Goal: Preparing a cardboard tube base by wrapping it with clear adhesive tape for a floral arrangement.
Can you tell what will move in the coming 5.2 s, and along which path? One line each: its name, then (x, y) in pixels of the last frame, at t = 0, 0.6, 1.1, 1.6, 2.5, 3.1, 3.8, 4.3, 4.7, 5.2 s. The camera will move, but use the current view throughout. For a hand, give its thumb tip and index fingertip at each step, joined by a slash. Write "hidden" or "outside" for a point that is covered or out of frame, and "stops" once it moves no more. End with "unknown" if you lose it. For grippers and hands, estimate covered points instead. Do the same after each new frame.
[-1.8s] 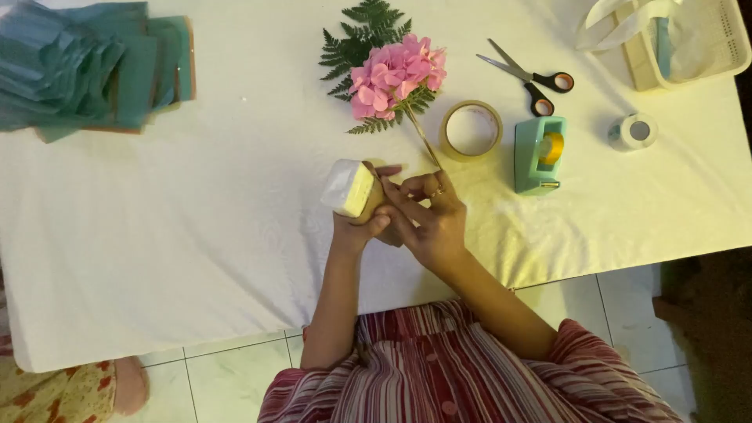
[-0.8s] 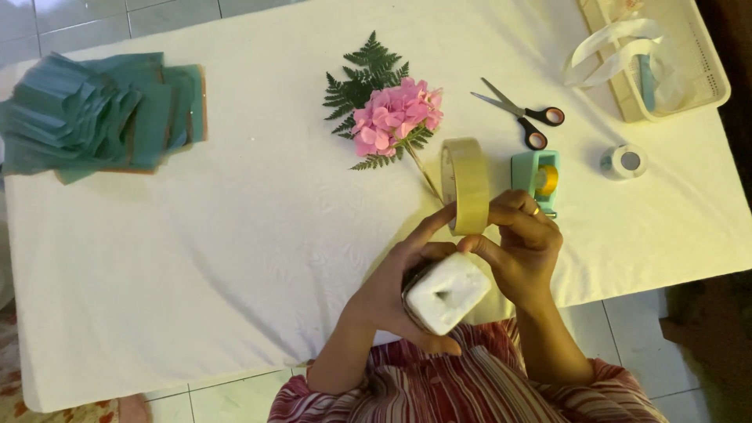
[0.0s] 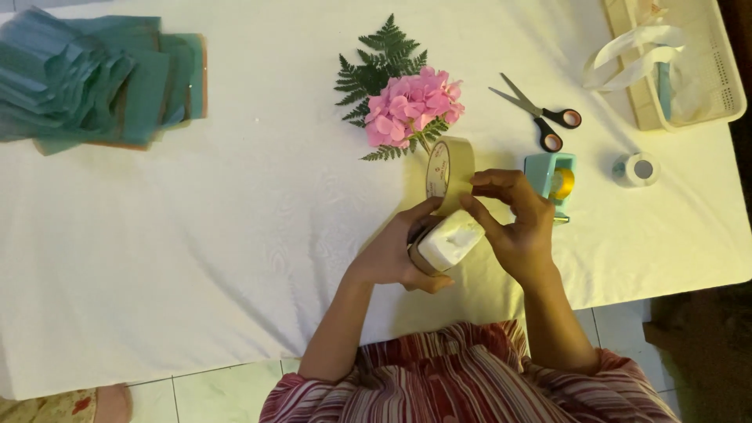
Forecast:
cardboard tube with white foam end: (442, 247) (448, 237) (448, 237) (445, 233) (445, 229) (437, 222) (433, 228) (440, 235) (434, 222) (453, 256)
large roll of clear tape: (449, 175) (442, 169) (446, 167) (443, 163) (442, 159) (439, 158) (451, 156) (455, 161) (495, 140) (502, 169)
left hand: (449, 291)/(457, 213) (453, 279)/(456, 204) (454, 277)/(458, 206) (450, 270)/(455, 202) (453, 267)/(452, 197) (453, 257)/(449, 195) (459, 244)/(456, 205) (470, 280)/(471, 207) (453, 254)/(406, 174) (472, 282)/(476, 220)
right hand: (464, 198)/(480, 185) (460, 189)/(471, 182) (460, 187)/(472, 178) (460, 186)/(471, 179) (471, 186)/(470, 187) (471, 177)/(463, 185) (461, 174)/(455, 177) (454, 196)/(464, 187) (484, 170)/(522, 156) (470, 203)/(518, 200)

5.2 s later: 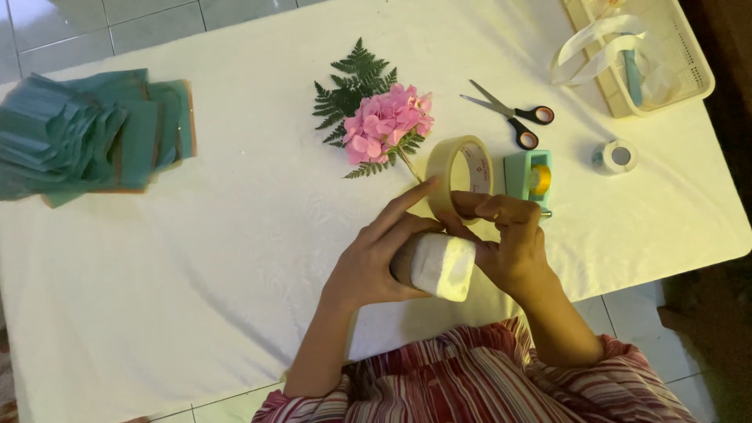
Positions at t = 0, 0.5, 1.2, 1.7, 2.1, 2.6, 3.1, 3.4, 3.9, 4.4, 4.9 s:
cardboard tube with white foam end: (429, 264) (425, 268) (401, 257) (411, 267) (409, 257) (400, 258) (412, 247) (404, 251) (395, 249) (389, 239) (388, 242)
large roll of clear tape: (459, 179) (456, 189) (423, 199) (464, 181) (443, 194) (463, 223) (486, 271) (475, 265) (447, 241) (444, 233) (445, 230)
left hand: (450, 287)/(445, 229) (450, 292)/(434, 222) (417, 292)/(418, 206) (429, 307)/(433, 223) (430, 296)/(436, 221) (427, 293)/(426, 238) (430, 268)/(436, 263) (428, 264)/(436, 270) (424, 241)/(431, 259) (429, 248)/(426, 252) (424, 255)/(430, 265)
right hand: (442, 212)/(483, 205) (440, 225)/(482, 237) (431, 227)/(460, 204) (448, 210)/(455, 200) (442, 210)/(436, 216) (461, 211)/(459, 215) (484, 243)/(476, 251) (493, 244)/(456, 238) (448, 283)/(440, 224) (424, 284)/(432, 211) (430, 285)/(435, 211)

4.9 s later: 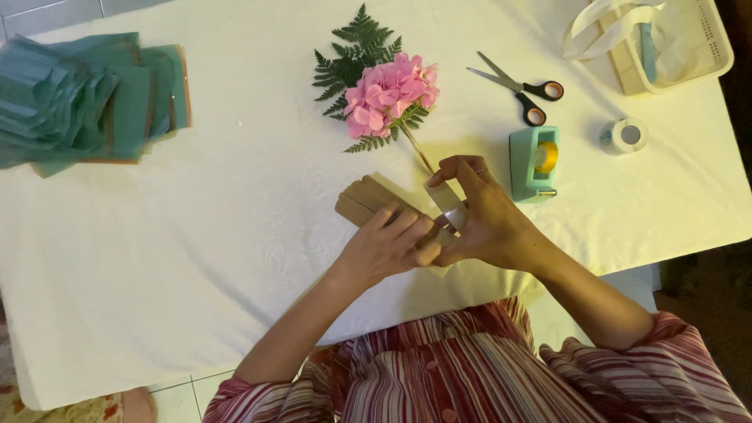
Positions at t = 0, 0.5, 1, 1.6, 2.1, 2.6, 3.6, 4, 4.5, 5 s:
cardboard tube with white foam end: (388, 216) (390, 214) (393, 212) (412, 179) (418, 177) (401, 183) (411, 171) stops
large roll of clear tape: (447, 204) (439, 202) (429, 200) (464, 185) (462, 190) (454, 192) hidden hidden hidden hidden
left hand: (424, 230)/(430, 239) (415, 262)/(422, 236) (421, 245)/(411, 238) (401, 238)/(369, 203) (404, 223)/(428, 205) (418, 226)/(397, 170) (422, 208)/(393, 177) (424, 207)/(399, 182) (422, 205)/(396, 187) (420, 203)/(393, 185)
right hand: (430, 260)/(437, 185) (421, 262)/(429, 184) (414, 257)/(421, 186) (432, 232)/(463, 155) (438, 228)/(472, 162) (428, 233)/(459, 168) (439, 210)/(450, 213) (435, 213)/(440, 206) stops

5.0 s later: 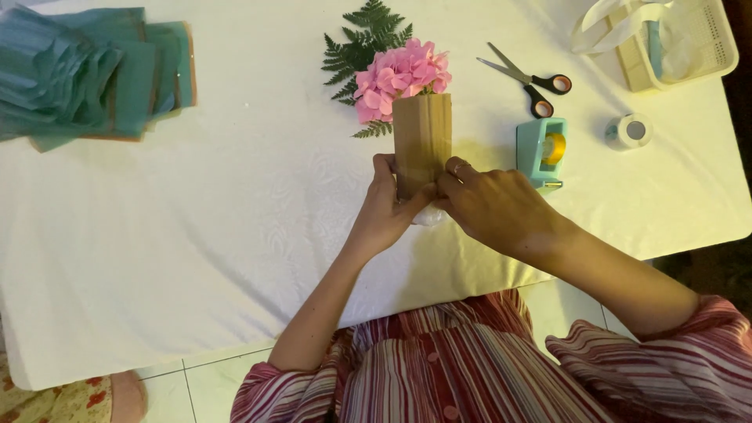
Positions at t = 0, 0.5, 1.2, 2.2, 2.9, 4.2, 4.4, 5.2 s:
cardboard tube with white foam end: (423, 155) (422, 156) (434, 185) (427, 187) (442, 201) (422, 220) (424, 220) (441, 220)
large roll of clear tape: hidden hidden (475, 227) (499, 227) (510, 239) (532, 238) (515, 242) (493, 241)
left hand: (432, 184)/(404, 168) (434, 189)/(405, 167) (441, 216)/(420, 195) (430, 217)/(420, 199) (442, 231)/(436, 213) (427, 280)/(446, 270) (430, 284)/(461, 264) (431, 270)/(438, 194)
right hand: (444, 199)/(455, 193) (447, 200)/(460, 197) (433, 233)/(465, 183) (486, 251)/(479, 215) (489, 257)/(480, 233) (511, 274)/(497, 242) (496, 251)/(488, 237) (472, 260)/(472, 246)

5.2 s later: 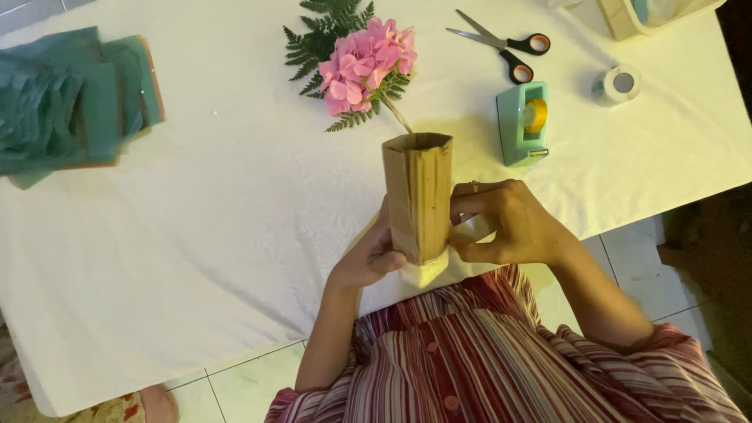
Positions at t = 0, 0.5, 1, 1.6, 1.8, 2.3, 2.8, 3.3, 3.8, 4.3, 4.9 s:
cardboard tube with white foam end: (418, 208) (401, 182) (370, 165) (385, 176) (395, 178) (393, 169) (421, 168) (373, 167) (382, 164) (401, 177) (431, 177)
large roll of clear tape: (472, 223) (452, 213) (452, 205) (471, 195) (466, 194) (459, 195) (461, 199) (444, 204) (475, 213) (481, 210) (481, 210)
left hand: (412, 260)/(413, 181) (418, 228)/(397, 175) (393, 199)/(363, 160) (395, 210)/(407, 187) (402, 212)/(411, 190) (407, 201)/(399, 159) (403, 199)/(397, 188) (384, 194)/(383, 181) (388, 198)/(397, 205) (397, 210)/(409, 220) (401, 208)/(418, 177)
right hand: (453, 245)/(451, 231) (431, 222)/(437, 207) (456, 235)/(453, 192) (461, 217)/(467, 192) (446, 215)/(444, 186) (431, 217)/(428, 200) (416, 226)/(443, 205) (437, 240)/(440, 189) (470, 216)/(471, 197) (467, 214)/(470, 198) (449, 212)/(466, 200)

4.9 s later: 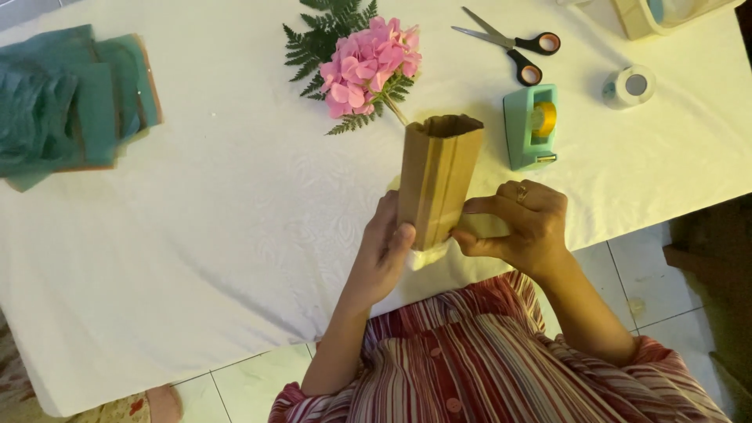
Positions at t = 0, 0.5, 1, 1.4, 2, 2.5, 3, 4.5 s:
cardboard tube with white foam end: (436, 190) (389, 190) (394, 214) (403, 215) (419, 209) (419, 188) (387, 193) (377, 190)
large roll of clear tape: (488, 223) (479, 229) (511, 234) (499, 228) (488, 227) (460, 235) (492, 229) (461, 227)
left hand: (405, 223)/(423, 189) (421, 223)/(394, 187) (400, 262)/(420, 227) (410, 257)/(424, 216) (419, 240)/(443, 202) (433, 222)/(425, 195) (385, 223)/(401, 203) (388, 198)/(379, 171)
right hand: (454, 226)/(472, 212) (447, 255)/(468, 218) (501, 260)/(511, 234) (477, 247)/(497, 231) (448, 237)/(471, 224) (431, 238)/(454, 230) (480, 264)/(505, 233) (440, 255)/(467, 209)

